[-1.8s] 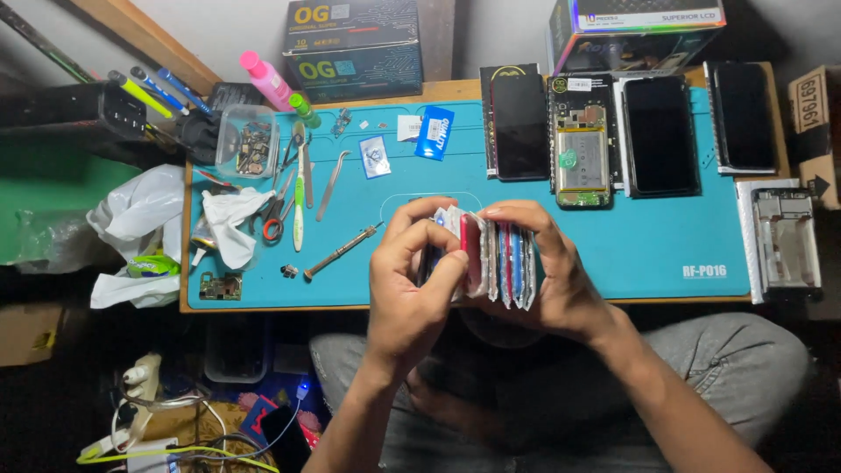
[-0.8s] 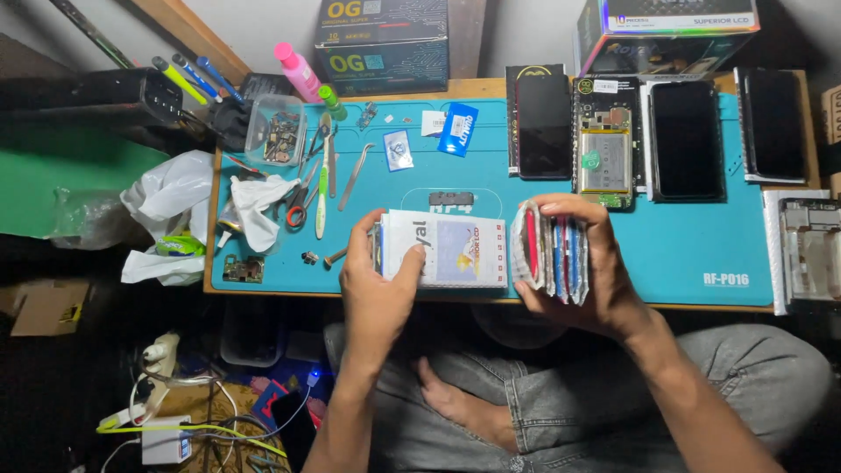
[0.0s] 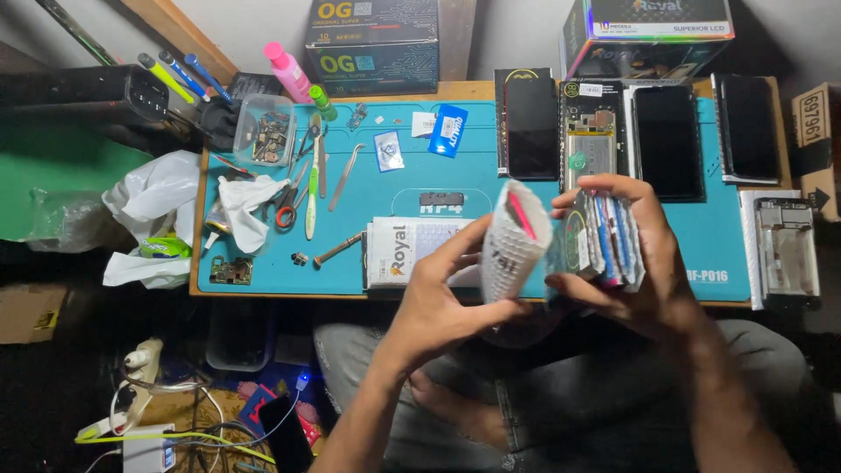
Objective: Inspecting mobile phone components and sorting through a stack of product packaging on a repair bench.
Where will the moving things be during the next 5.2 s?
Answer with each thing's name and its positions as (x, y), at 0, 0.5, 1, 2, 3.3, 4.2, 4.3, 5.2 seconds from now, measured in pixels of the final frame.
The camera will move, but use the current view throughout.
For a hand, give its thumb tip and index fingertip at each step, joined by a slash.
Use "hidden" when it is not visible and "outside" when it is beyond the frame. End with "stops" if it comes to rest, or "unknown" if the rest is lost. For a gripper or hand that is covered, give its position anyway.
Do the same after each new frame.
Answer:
stack of Royal LCD packets: (602, 239) (600, 266) (592, 292) stops
smaller stack of Royal LCD packets: (420, 252) (420, 252) (420, 252) (420, 252) (420, 252) (420, 252) (420, 252) (434, 265)
white Royal bubble-wrap sleeve: (513, 244) (460, 238) (539, 230) (536, 257) (546, 265) (411, 253) (404, 252) (479, 250)
pink phone housing: (520, 215) (459, 202) (455, 214) (449, 233) (456, 241) hidden hidden hidden
left hand: (513, 315)/(501, 215) (506, 296)/(445, 212) (488, 268)/(508, 244) (407, 229)/(396, 206) (424, 246)/(403, 210) (330, 260)/(333, 251) (342, 269)/(340, 262) (481, 285)/(425, 231)
right hand: (551, 292)/(582, 185) (528, 295)/(521, 212) (495, 284)/(546, 179) (536, 302)/(530, 213) (548, 305)/(541, 213) (428, 296)/(406, 209) (423, 295)/(394, 214) (442, 278)/(473, 209)

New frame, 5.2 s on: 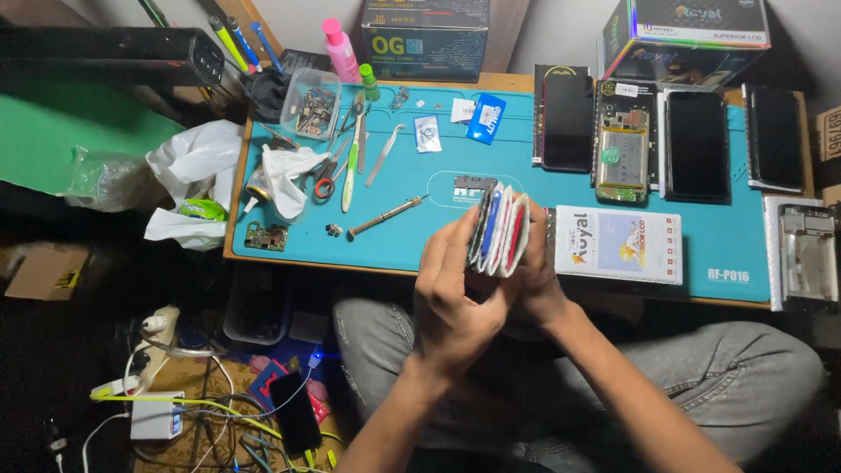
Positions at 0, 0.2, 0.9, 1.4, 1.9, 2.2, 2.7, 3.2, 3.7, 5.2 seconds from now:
stack of Royal LCD packets: (615, 244) (615, 244) (600, 241) (588, 242) (609, 241) (608, 241) (608, 242) (615, 244) (605, 242) (582, 239)
smaller stack of Royal LCD packets: (493, 230) (482, 228) (480, 228) (535, 237) (544, 240) (540, 238) (542, 238) (540, 234) (546, 238) (534, 236)
white Royal bubble-wrap sleeve: (516, 234) (504, 232) (500, 233) (558, 239) (568, 233) (562, 232) (564, 234) (558, 236) (563, 239) (554, 238)
left hand: (522, 263)/(473, 207) (511, 256)/(473, 210) (506, 255)/(473, 214) (561, 284)/(515, 211) (587, 252)/(534, 183) (573, 244)/(536, 185) (584, 246)/(536, 183) (573, 247)/(533, 186) (606, 255)/(537, 180) (626, 296)/(526, 212)
right hand: (473, 263)/(509, 196) (501, 296)/(539, 191) (575, 286)/(565, 194) (541, 295)/(600, 189) (559, 262)/(601, 206) (559, 267)/(588, 228) (551, 278)/(593, 224) (557, 284)/(616, 227) (551, 282)/(611, 218) (537, 278)/(588, 205)

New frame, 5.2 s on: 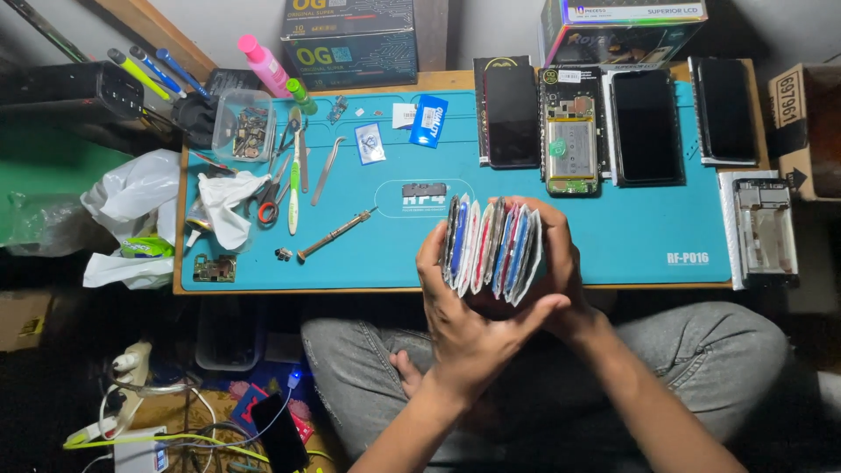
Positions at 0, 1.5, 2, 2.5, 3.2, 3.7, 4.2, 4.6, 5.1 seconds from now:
stack of Royal LCD packets: (499, 247) (547, 258) (678, 293) (779, 408) outside outside outside stops
left hand: (555, 298)/(447, 223) (652, 349)/(613, 229) (774, 332)/(746, 274) outside (762, 267)/(747, 244) (633, 240)/(620, 236) (646, 239)/(631, 234) (653, 237)/(641, 236) (669, 247)/(663, 241)
right hand: (476, 284)/(517, 205) (725, 338)/(701, 259) outside outside outside outside outside outside outside

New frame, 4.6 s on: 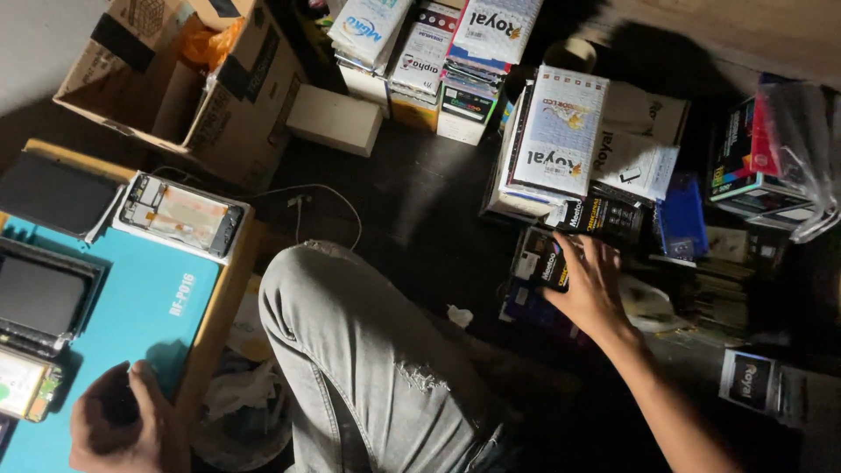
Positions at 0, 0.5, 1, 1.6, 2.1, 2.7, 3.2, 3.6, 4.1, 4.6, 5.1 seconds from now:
black Meetoo pouch: (559, 263) (508, 296) outside outside (454, 270) (541, 262) (545, 255) stops
left hand: (133, 368)/(127, 378) (113, 387)/(112, 384) outside outside (89, 397)/(78, 392) (110, 375)/(102, 371) (220, 288)/(222, 271) (508, 127)/(501, 111) (474, 147)/(463, 141) (441, 207)/(451, 204) (437, 211)/(444, 209)
right hand: (547, 289)/(555, 235) (490, 308)/(519, 244) outside/(141, 440) outside (434, 311)/(454, 237) (535, 288)/(537, 238) (633, 152)/(621, 132) (600, 127)/(605, 105) (619, 159)/(621, 145) (556, 225)/(579, 189) (605, 192)/(606, 170)

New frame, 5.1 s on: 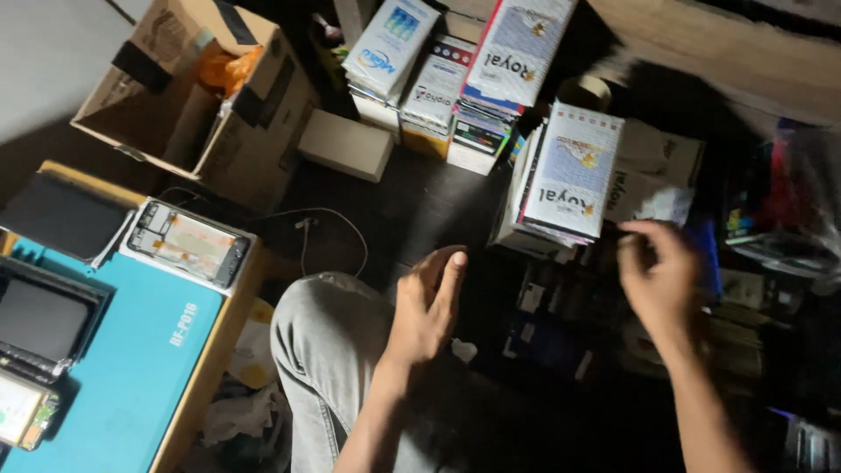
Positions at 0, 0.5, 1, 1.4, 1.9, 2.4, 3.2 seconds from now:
stack of Royal packets with red and pink edges: (519, 50) (527, 60) (518, 61) (512, 59) (508, 74) (105, 435) outside
left hand: (463, 261)/(468, 256) (453, 257)/(460, 257) (457, 258)/(461, 254) (460, 258)/(462, 253) (447, 258)/(442, 242) outside outside
right hand: (626, 247)/(629, 226) (538, 28)/(533, 28) (517, 44)/(516, 43) (512, 40)/(516, 44) (514, 50)/(511, 54) (213, 444)/(159, 380) outside

